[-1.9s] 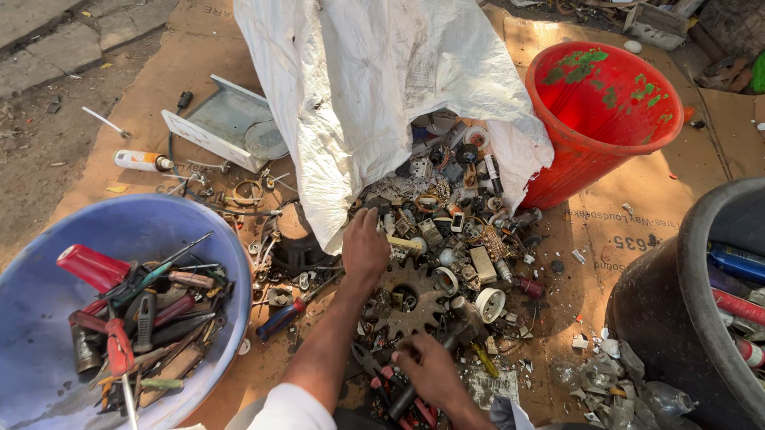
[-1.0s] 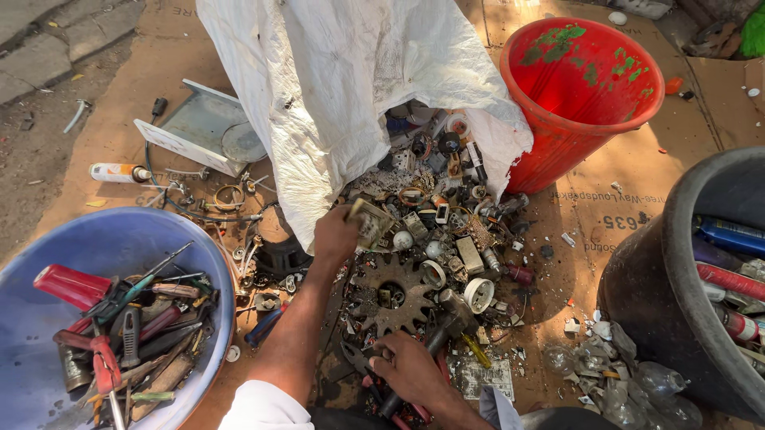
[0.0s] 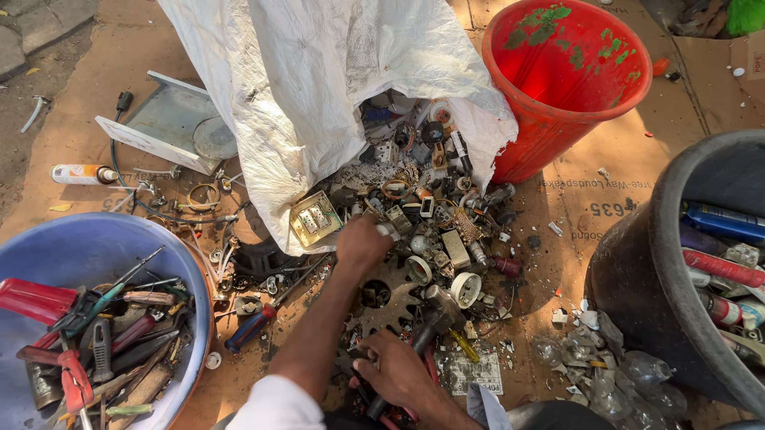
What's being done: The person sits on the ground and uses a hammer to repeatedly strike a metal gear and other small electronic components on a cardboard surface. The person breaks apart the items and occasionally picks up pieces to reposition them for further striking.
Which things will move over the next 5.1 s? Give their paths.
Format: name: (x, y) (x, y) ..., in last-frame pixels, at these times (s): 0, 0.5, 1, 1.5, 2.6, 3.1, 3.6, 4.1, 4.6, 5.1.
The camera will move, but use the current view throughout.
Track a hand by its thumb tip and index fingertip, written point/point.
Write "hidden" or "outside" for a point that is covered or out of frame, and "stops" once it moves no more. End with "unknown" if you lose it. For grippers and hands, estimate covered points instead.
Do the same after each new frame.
metal hammer with dark handle: (416, 348) (414, 359) (445, 352) (392, 338) (398, 342) (395, 340) (381, 335) (384, 336) (385, 336) (391, 337)
small white light bulb: (385, 231) (341, 341) (333, 324) (337, 325) (335, 328) (337, 328) (334, 331) (339, 326) (330, 334) (334, 331)
left hand: (384, 242)/(377, 234) (337, 354)/(333, 330) (327, 342)/(322, 315) (320, 350)/(326, 319) (340, 344)/(323, 324) (338, 345)/(325, 326) (335, 347)/(326, 327) (323, 345)/(324, 313) (340, 336)/(333, 340) (344, 333)/(345, 332)
right hand: (360, 365)/(364, 350) (409, 355)/(438, 333) (425, 348)/(426, 352) (372, 369)/(384, 343) (375, 370)/(383, 337) (372, 369)/(379, 333) (375, 364)/(383, 346) (375, 367)/(386, 342) (378, 369)/(385, 341) (382, 366)/(388, 338)

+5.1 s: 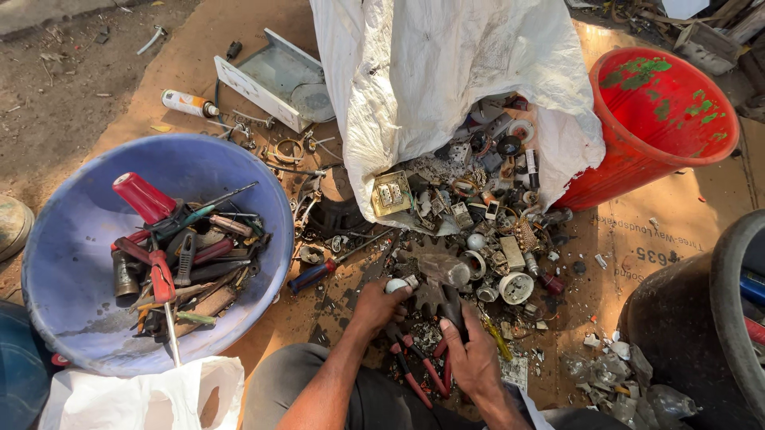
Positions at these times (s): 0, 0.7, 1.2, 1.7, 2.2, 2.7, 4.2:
metal hammer with dark handle: (452, 302) (446, 304) (461, 308) (464, 317) stops
small white light bulb: (398, 285) (405, 285) (397, 277) (408, 269) (440, 294) (446, 301) (592, 398)
metal bulb base cap: hidden hidden hidden hidden hidden (414, 268) (343, 246)
left hand: (410, 289)/(407, 290) (406, 297)/(403, 277) (406, 284)/(398, 264) (408, 268)/(404, 253) (436, 289)/(443, 276) (419, 278)/(412, 261) (402, 268)/(390, 257)
right hand: (447, 322)/(451, 302) (443, 324)/(449, 304) (457, 316)/(454, 307) (447, 318)/(458, 320) (428, 305)/(441, 279) (437, 317)/(452, 293) (441, 339)/(455, 340)

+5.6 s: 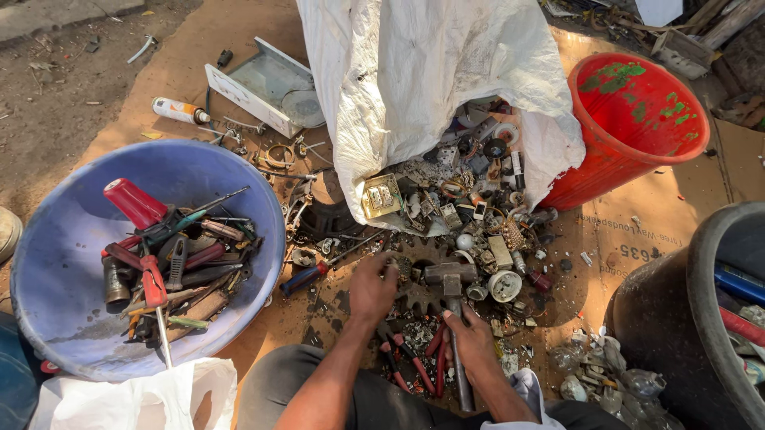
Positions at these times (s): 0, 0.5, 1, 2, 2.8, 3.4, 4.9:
metal hammer with dark handle: (454, 317) (443, 315) (433, 312) (433, 312) (437, 314) (446, 317) (429, 299)
small white light bulb: (465, 241) (465, 241) (465, 241) (479, 240) (390, 275) (393, 270) (392, 279)
metal bulb base cap: (390, 268) (414, 286) (615, 290) hidden hidden hidden hidden
left hand: (394, 268)/(389, 255) (405, 282)/(415, 277) (417, 278)/(417, 283) (416, 268)/(413, 262) (389, 283)/(377, 263) (384, 285)/(384, 261) (378, 292)/(386, 270)
right hand: (448, 314)/(454, 297) (438, 320)/(453, 316) (650, 291)/(617, 289) (475, 247)/(481, 256) (419, 317)/(420, 319) (429, 326)/(434, 319) (427, 320)/(439, 294)

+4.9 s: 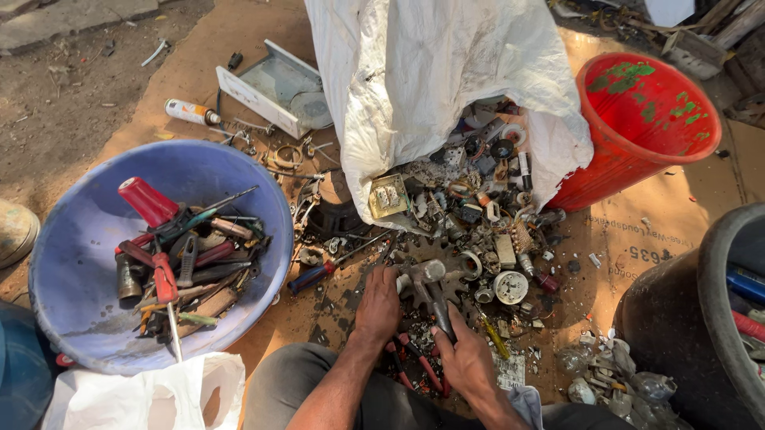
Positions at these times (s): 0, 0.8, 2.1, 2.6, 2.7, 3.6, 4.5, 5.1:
metal hammer with dark handle: (438, 303) (445, 301) (446, 316) (445, 311) (448, 311) (442, 303) (453, 301) (461, 300)
small white light bulb: (402, 282) (396, 288) (649, 389) outside stops
left hand: (387, 294)/(396, 273) (403, 304)/(390, 279) (411, 285)/(398, 270) (413, 289)/(407, 260) (414, 290)/(406, 260) (413, 290)/(402, 253) (411, 294)/(400, 260) (412, 290)/(412, 276)
right hand: (435, 324)/(448, 298) (438, 322)/(448, 297) (644, 399)/(650, 381) (430, 325)/(440, 325) (438, 310)/(436, 316) (443, 326)/(449, 311) (447, 324)/(459, 303) (454, 320)/(461, 305)

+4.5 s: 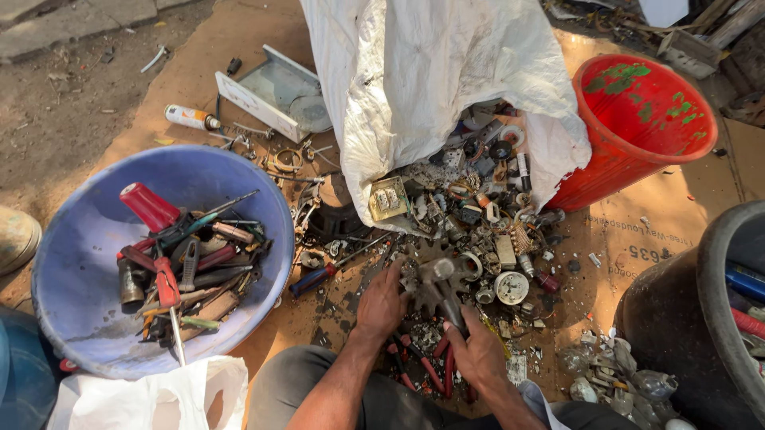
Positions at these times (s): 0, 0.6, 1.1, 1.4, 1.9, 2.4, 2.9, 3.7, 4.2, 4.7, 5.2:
metal hammer with dark handle: (451, 302) (458, 301) (437, 309) (437, 306) (455, 322) stops
metal bulb base cap: hidden (412, 287) (410, 281) (409, 277) (408, 270) (445, 303) (451, 279) outside hidden hidden hidden
tan ribbed electronic component: hidden hidden hidden hidden (517, 235) (517, 235) (517, 235) (517, 235) (517, 235) (521, 236) (465, 259)
left hand: (408, 297)/(397, 263) (409, 293)/(409, 279) (407, 292)/(400, 281) (408, 292)/(400, 281) (411, 277)/(408, 259) (440, 311)/(440, 288) (395, 271)/(384, 259) (394, 273)/(386, 260) (389, 259)/(385, 268) (395, 263)/(392, 265) (411, 281)/(411, 262)
right hand: (445, 326)/(457, 304) (452, 322)/(458, 306) (439, 333)/(449, 310) (439, 330)/(446, 309) (447, 323)/(448, 330) (449, 305)/(451, 291) (460, 283)/(465, 270) (712, 286)/(694, 277) (508, 256)/(527, 251) (530, 244)/(524, 235) (464, 277)/(473, 254)

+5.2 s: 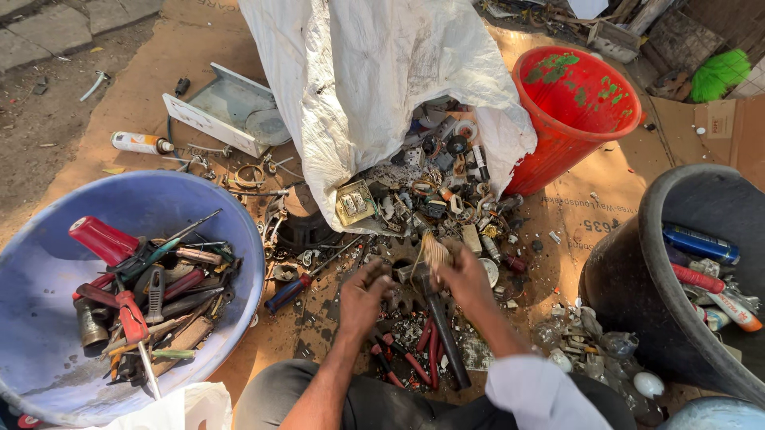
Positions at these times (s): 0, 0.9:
tan ribbed electronic component: (434, 252) (415, 207)
beige rectangular block: (471, 239) (453, 251)
right hand: (435, 269)/(442, 246) (458, 260)/(454, 248)

